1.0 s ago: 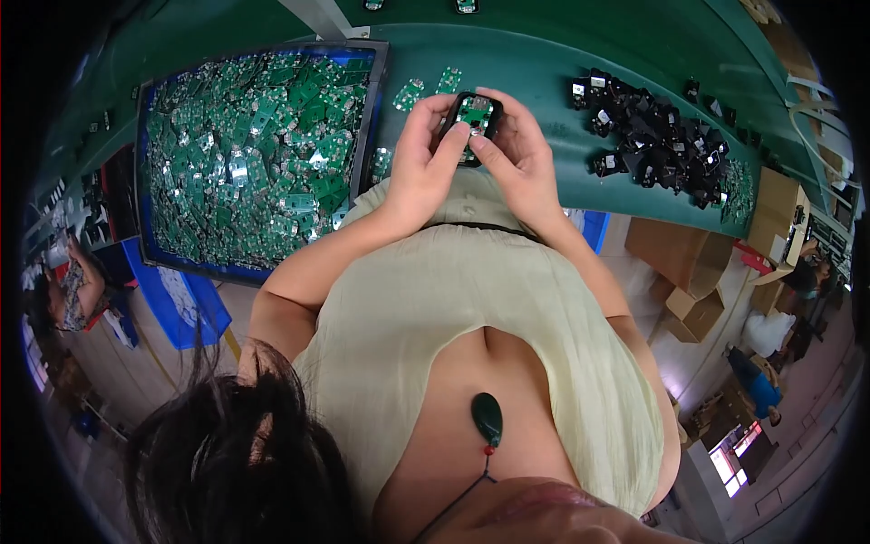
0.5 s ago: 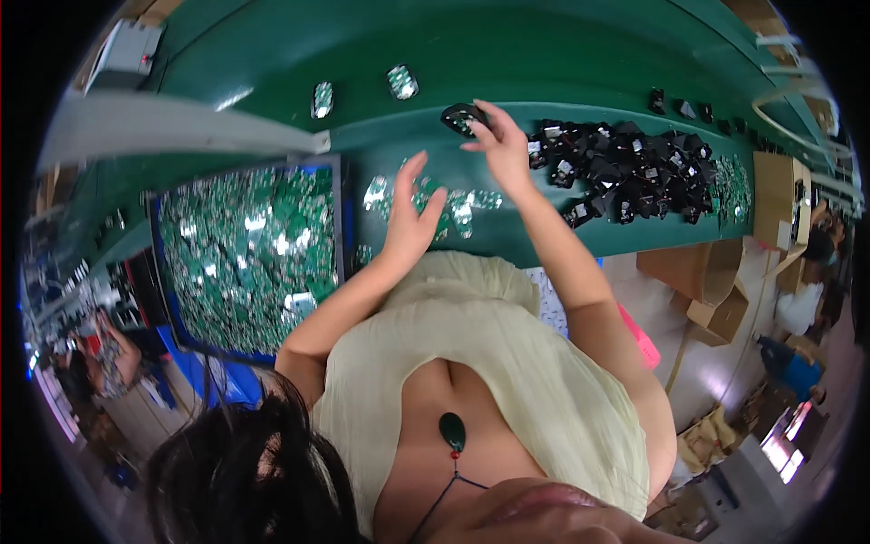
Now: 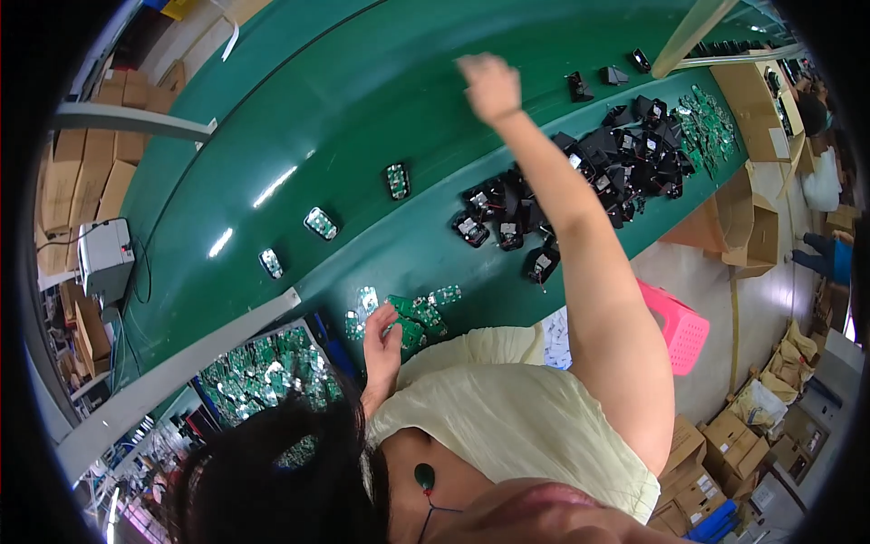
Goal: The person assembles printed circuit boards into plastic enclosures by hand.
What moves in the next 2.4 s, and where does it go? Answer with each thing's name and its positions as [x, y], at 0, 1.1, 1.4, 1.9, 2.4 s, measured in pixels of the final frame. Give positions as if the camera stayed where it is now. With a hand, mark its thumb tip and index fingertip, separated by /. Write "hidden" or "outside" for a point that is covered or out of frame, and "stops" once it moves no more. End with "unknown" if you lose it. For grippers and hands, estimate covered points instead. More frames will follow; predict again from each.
black plastic enclosure with red wire: hidden [387, 366] [362, 396] [349, 409] [369, 411]
small green circuit board: hidden hidden hidden [385, 304] [384, 381]
left hand: [399, 325]/[390, 304] [382, 369]/[381, 346] [359, 399]/[356, 383] [341, 411]/[340, 397] [357, 412]/[353, 394]
right hand: [478, 91]/[469, 64] [384, 348]/[377, 347] [365, 313]/[350, 312] [385, 310]/[382, 299] [376, 376]/[376, 371]

